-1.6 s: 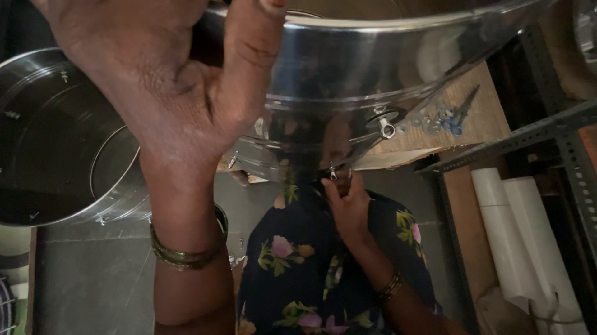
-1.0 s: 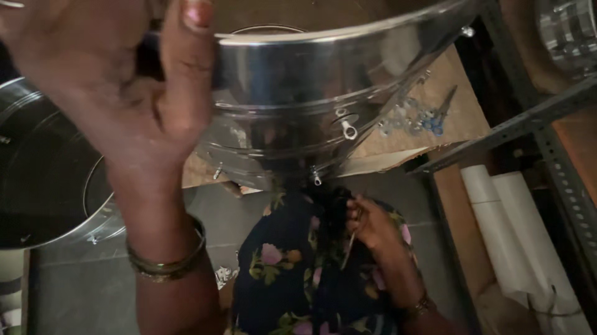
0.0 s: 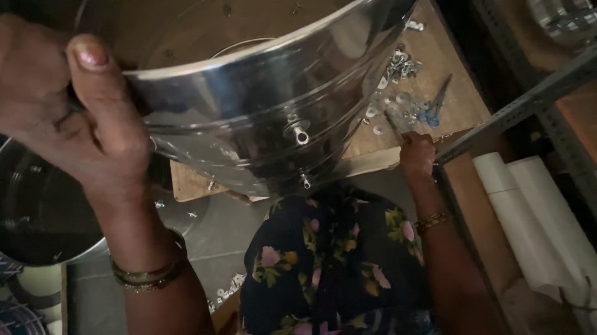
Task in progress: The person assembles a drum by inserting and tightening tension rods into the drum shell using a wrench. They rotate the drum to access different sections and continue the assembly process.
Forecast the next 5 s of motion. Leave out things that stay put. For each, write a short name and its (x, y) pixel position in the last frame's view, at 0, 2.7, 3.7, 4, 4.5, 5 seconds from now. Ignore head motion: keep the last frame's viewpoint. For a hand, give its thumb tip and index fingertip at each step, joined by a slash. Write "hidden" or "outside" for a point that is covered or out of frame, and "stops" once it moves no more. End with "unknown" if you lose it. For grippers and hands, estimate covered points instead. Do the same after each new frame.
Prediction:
large steel drum shell: (266, 88) (222, 101) (220, 98) (228, 101) (213, 111) (203, 97)
thin metal rod tool: (395, 129) (381, 144) stops
left hand: (92, 65)/(112, 78) (129, 60)/(121, 48) (120, 51)/(111, 38) (122, 52)/(123, 40) (81, 52)/(100, 61) (58, 136)/(55, 114)
right hand: (403, 135)/(400, 129) (315, 187)/(314, 184) (310, 189)/(314, 181) (311, 188)/(313, 183) (376, 157)/(364, 152) (314, 46)/(332, 27)

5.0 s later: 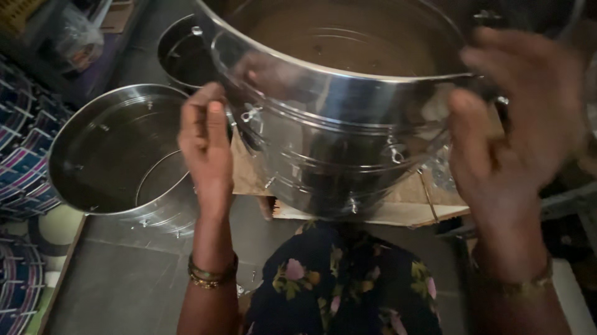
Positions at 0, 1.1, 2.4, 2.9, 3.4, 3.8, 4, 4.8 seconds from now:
large steel drum shell: (345, 107) (342, 78) (380, 67) (393, 76) (379, 72) (393, 50) (386, 50) (374, 66)
left hand: (214, 104)/(213, 88) (180, 32)/(197, 47) (215, 110)/(228, 103) (221, 131)/(254, 118) (230, 127)/(235, 124) (226, 146)/(240, 153) (248, 174)/(267, 171) (268, 175)/(290, 169)
right hand: (462, 95)/(473, 86) (435, 81)/(430, 99) (440, 170)/(439, 169) (477, 244)/(458, 230) (487, 162)/(471, 161) (524, 85)/(499, 101) (519, 87)/(504, 92) outside

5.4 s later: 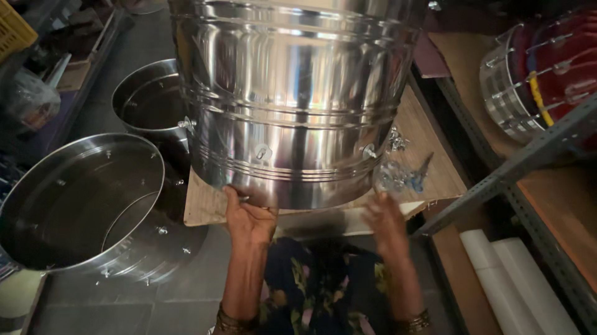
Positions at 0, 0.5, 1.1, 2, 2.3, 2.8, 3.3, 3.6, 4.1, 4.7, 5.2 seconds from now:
large steel drum shell: (294, 98) (288, 103) (238, 117) (194, 145) (191, 145) (187, 144) (186, 154) (194, 164) (224, 129) (282, 101) (285, 108)
left hand: (226, 188)/(242, 182) (220, 194)/(240, 188) (203, 219)/(223, 206) (46, 229)/(88, 202) (28, 240)/(70, 209) (13, 265)/(50, 234) (51, 302)/(78, 273) (73, 306)/(95, 280) (120, 262)/(138, 241) (207, 162)/(223, 154) (181, 185)/(193, 172)
right hand: (385, 191)/(381, 186) (376, 169)/(363, 166) (368, 190)/(358, 175) (367, 204)/(351, 197) (373, 194)/(344, 186) (368, 190)/(345, 189) (361, 193)/(345, 196) (379, 184)/(362, 173) (436, 123)/(420, 129) (446, 61)/(433, 80) (425, 59)/(421, 67)

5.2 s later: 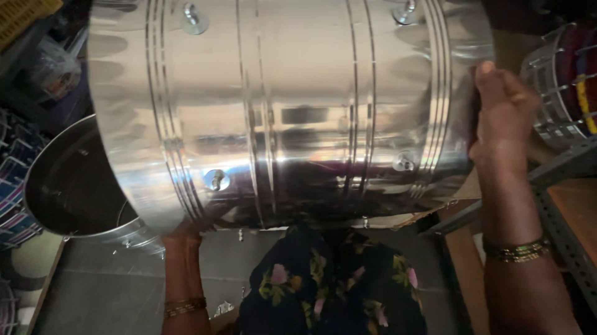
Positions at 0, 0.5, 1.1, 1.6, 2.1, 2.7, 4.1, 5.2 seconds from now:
large steel drum shell: (289, 116) (315, 119) (296, 131) (295, 136) (281, 134) (280, 136) (277, 128) (271, 129)
left hand: (157, 199)/(175, 181) (154, 211)/(176, 194) (77, 208)/(125, 179) (155, 169)/(150, 161) (170, 188)/(164, 174) (170, 193)/(164, 181) (158, 142)/(137, 122) (153, 176)/(134, 145)
right hand: (484, 68)/(476, 79) (514, 84)/(506, 105) (446, 201)/(460, 174) (443, 223)/(437, 201) (450, 196)/(449, 213) (433, 210)/(438, 186) (450, 62)/(448, 38) (454, 71)/(428, 42)

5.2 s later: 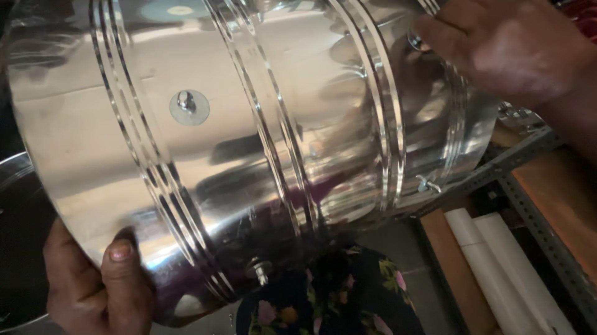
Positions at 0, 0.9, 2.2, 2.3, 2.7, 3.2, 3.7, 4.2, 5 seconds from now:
large steel drum shell: (257, 144) (270, 160) (268, 157) (266, 158) (270, 160) (265, 154) (252, 141) (257, 141) (270, 162)
left hand: (117, 236)/(80, 197) (79, 225)/(21, 191) (46, 242)/(71, 281) (44, 243)/(76, 279) (47, 262)/(94, 282) (71, 254)/(52, 237) (172, 306)/(176, 297) (125, 293)/(140, 303) (20, 292)/(62, 321)
right hand: (449, 50)/(422, 20) (376, 232)/(382, 226) (367, 223)/(369, 221) (365, 227)/(372, 222) (367, 225)/(369, 221) (366, 222)/(368, 217) (410, 190)/(409, 178) (442, 180)/(439, 173) (463, 216)/(464, 217)

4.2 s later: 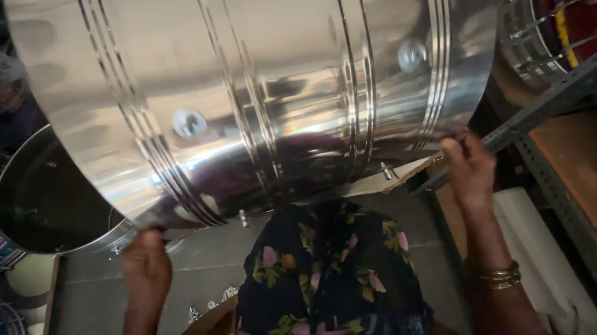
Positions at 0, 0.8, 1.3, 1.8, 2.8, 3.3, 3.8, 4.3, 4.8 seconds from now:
large steel drum shell: (261, 102) (269, 119) (276, 125) (287, 139) (295, 112) (230, 137) (300, 95) (293, 119) (298, 130)
left hand: (152, 230)/(164, 242) (70, 205)/(101, 236) (68, 221)/(101, 246) (65, 252)/(85, 254) (224, 226)/(225, 213) (203, 211)/(217, 213) (156, 109)/(153, 75) (149, 186)/(170, 197) (173, 210)/(176, 200)
right hand: (444, 142)/(442, 136) (460, 174)/(463, 176) (368, 215)/(371, 209) (378, 217)/(373, 223) (424, 167)/(421, 174) unknown

